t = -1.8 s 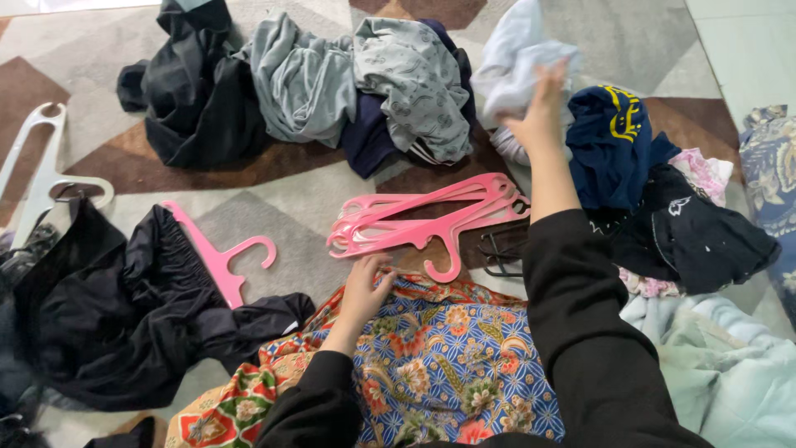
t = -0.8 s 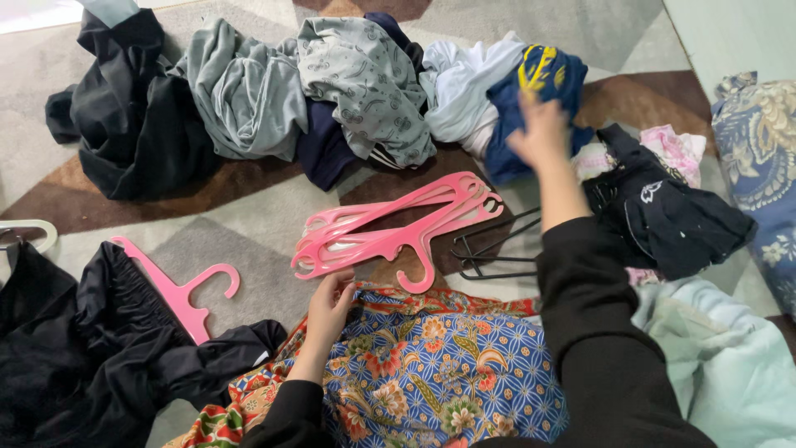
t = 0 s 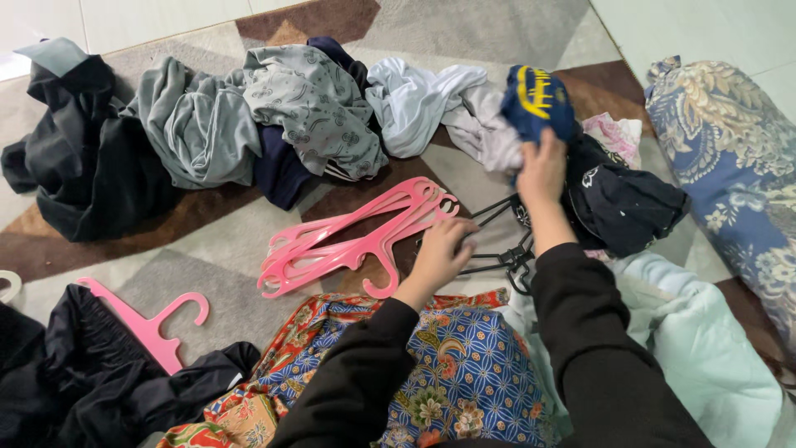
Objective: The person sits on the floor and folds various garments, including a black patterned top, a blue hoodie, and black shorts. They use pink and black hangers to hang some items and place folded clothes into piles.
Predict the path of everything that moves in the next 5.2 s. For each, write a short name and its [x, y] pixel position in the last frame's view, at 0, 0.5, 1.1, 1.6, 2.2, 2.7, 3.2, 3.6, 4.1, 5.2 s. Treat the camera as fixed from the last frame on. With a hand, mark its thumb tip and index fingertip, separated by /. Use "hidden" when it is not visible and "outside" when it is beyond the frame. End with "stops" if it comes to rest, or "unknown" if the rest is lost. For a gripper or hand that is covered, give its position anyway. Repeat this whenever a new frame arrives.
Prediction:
blue garment with yellow print: [539, 106] [509, 114] stops
stack of pink hangers: [361, 236] [361, 236] [361, 236] [361, 236] [348, 234] [337, 231] stops
black clip hanger: [491, 243] [469, 253] [479, 249] [477, 238] [472, 243] [443, 256] stops
long black garment: [35, 376] [35, 376] [35, 376] [35, 376] [35, 376] [35, 376] [10, 425] [69, 372] [19, 404] outside
left hand: [471, 245]/[473, 230] [424, 280]/[427, 267] [387, 318]/[386, 304] [387, 318]/[375, 293] [379, 318]/[361, 290] [245, 424]/[238, 372] outside [147, 433]/[143, 426] [31, 423]/[12, 407] outside
right hand: [521, 161]/[526, 145] [479, 193]/[468, 172] [478, 270]/[490, 255] [475, 265]/[474, 259] [413, 266]/[417, 240] outside/[218, 415] [278, 369]/[274, 357] [287, 362]/[280, 354] [271, 373]/[264, 365] [220, 388]/[203, 364]

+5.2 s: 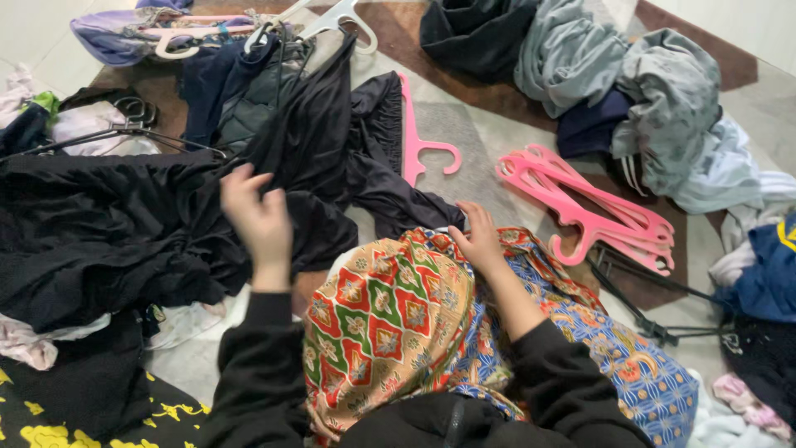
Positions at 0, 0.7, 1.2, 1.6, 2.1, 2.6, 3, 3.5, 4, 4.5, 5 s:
black shorts with white number: [383, 162] [399, 153] [423, 158] [473, 192] [501, 224] [499, 226] [486, 229] [475, 216] [274, 176] [294, 189] [526, 203]
pink plastic hanger: [412, 143] [428, 130] [484, 149] [550, 199] [583, 235] [582, 236] [571, 235] [524, 213] [272, 117] [311, 121] [611, 186]
long black garment: [305, 162] [323, 157] stops
left hand: [276, 199]/[267, 184] [385, 183]/[363, 155] [369, 171]/[368, 163] [489, 158]/[479, 119] [516, 152]/[504, 158] [494, 119]/[484, 129] [494, 112]/[489, 129] [278, 141]/[273, 146] outside outside [484, 144]/[485, 104]
right hand: [453, 229]/[461, 205] [430, 157]/[431, 154] [490, 182]/[489, 173] [559, 231]/[555, 221] [595, 273]/[589, 262] [596, 276]/[589, 263] [587, 276]/[581, 264] [544, 243]/[541, 238] [302, 165]/[300, 160] [348, 169]/[341, 156] [659, 225]/[652, 215]

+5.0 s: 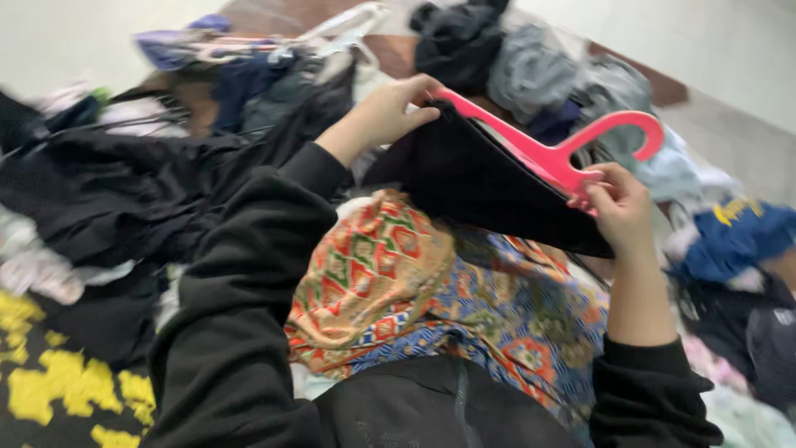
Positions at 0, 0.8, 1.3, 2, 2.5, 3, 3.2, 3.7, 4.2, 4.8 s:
black shorts with white number: [479, 174] [489, 190] [498, 196] [489, 195] [486, 199] stops
pink plastic hanger: [547, 157] [606, 231] [625, 241] [616, 247] [614, 247] [614, 245] [622, 247] [604, 247] [619, 248] [601, 259]
left hand: [434, 114]/[434, 83] [522, 214]/[517, 208] [519, 214]/[510, 208] [537, 244]/[554, 214] [534, 241]/[549, 244] [538, 264]/[543, 256] [536, 264]/[548, 251] [526, 272]/[537, 254] [536, 244]/[521, 239] [517, 261]/[518, 247]
right hand: [586, 184]/[580, 176] [552, 224]/[576, 202] [554, 225]/[577, 239] [542, 238]/[556, 241] [545, 244]/[565, 234] [548, 251]/[564, 243] [558, 250]/[575, 244] [540, 253]/[556, 247] [558, 240]/[569, 243] [547, 247]/[540, 231]

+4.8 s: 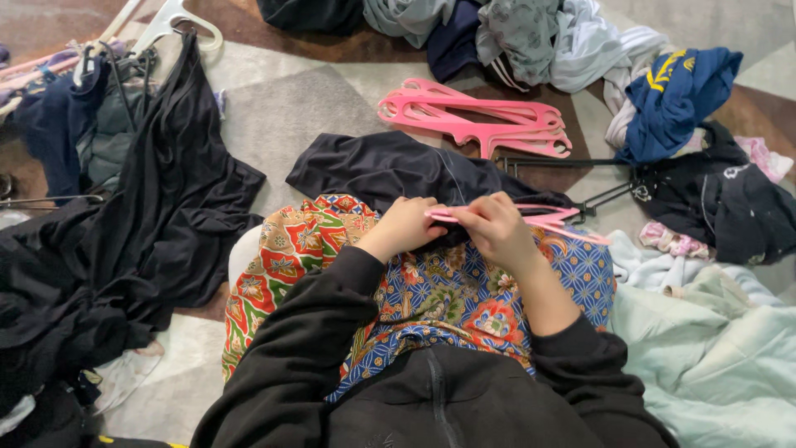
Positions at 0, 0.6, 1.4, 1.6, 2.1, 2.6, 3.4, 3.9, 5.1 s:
black shorts with white number: [398, 174] [419, 168] [312, 144] [312, 144] [312, 144] [314, 145] [388, 175] [390, 208] [440, 130]
pink plastic hanger: [522, 219] [497, 182] [476, 152] [479, 128] [459, 115] [473, 121] stops
left hand: [444, 234]/[441, 217] [359, 140]/[351, 134] [460, 203]/[474, 199] [439, 188]/[454, 193] [435, 173]/[441, 170] [393, 193]/[387, 155] [448, 257]/[461, 238] [331, 174]/[309, 154] [328, 136]/[333, 119]

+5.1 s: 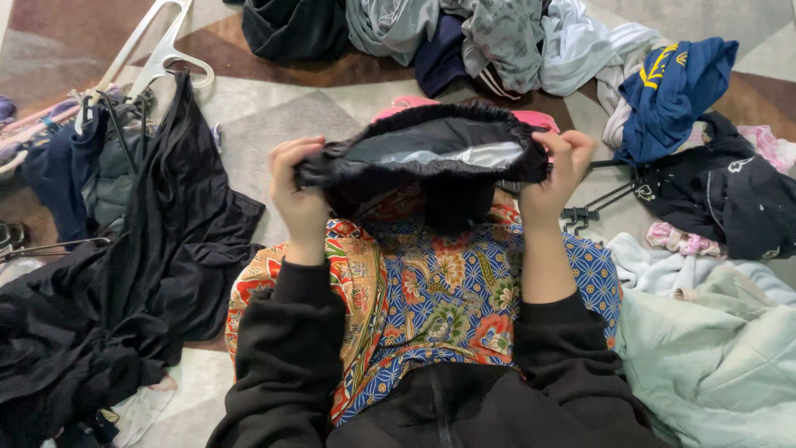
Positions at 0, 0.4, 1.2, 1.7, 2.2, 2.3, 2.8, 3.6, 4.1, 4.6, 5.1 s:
black shorts with white number: [425, 156] [413, 183] [403, 200] [484, 172] [478, 227] [476, 203] [463, 122] [445, 143] [432, 181] [426, 138] [445, 98]
left hand: [320, 166]/[322, 150] [413, 219]/[436, 198] [431, 226]/[426, 189] [460, 215]/[438, 150] [458, 178]/[450, 161] [426, 146]/[421, 123] [273, 27]/[274, 28] [332, 215]/[341, 193] [377, 253]/[378, 209] [315, 85]/[325, 64] [196, 14]/outside
right hand: [524, 154]/[534, 139] [463, 185]/[449, 165] [427, 218]/[458, 165] [480, 168]/[557, 100] [513, 148]/[505, 95] [571, 121]/[538, 82] [699, 7]/outside [554, 230]/[547, 207] [517, 244]/[504, 224] [551, 117]/[546, 75] [710, 32]/outside

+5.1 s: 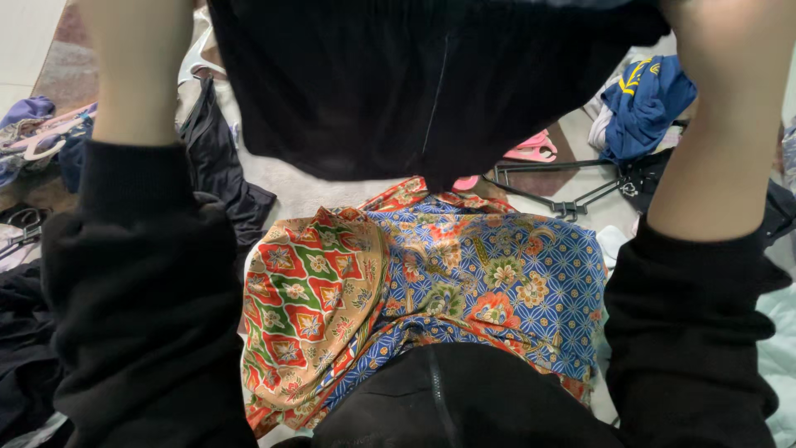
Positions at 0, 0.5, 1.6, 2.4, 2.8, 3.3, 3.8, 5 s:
black shorts with white number: [429, 87] [435, 46] [419, 167] [427, 148] [423, 149] [393, 166] [416, 188] [462, 47]
left hand: [219, 19]/[215, 4] [274, 16]/outside [350, 248]/[321, 182] [448, 239]/[436, 190] [413, 205]/[406, 171] [355, 167]/[303, 126] [415, 179]/[415, 144] [282, 241]/[264, 224]
right hand: [647, 35]/outside [603, 11]/outside [520, 244]/[552, 199] [455, 221]/[451, 201] [431, 234]/[454, 174] [458, 158]/[456, 135] [421, 221]/[433, 169] [433, 198]/[438, 156]

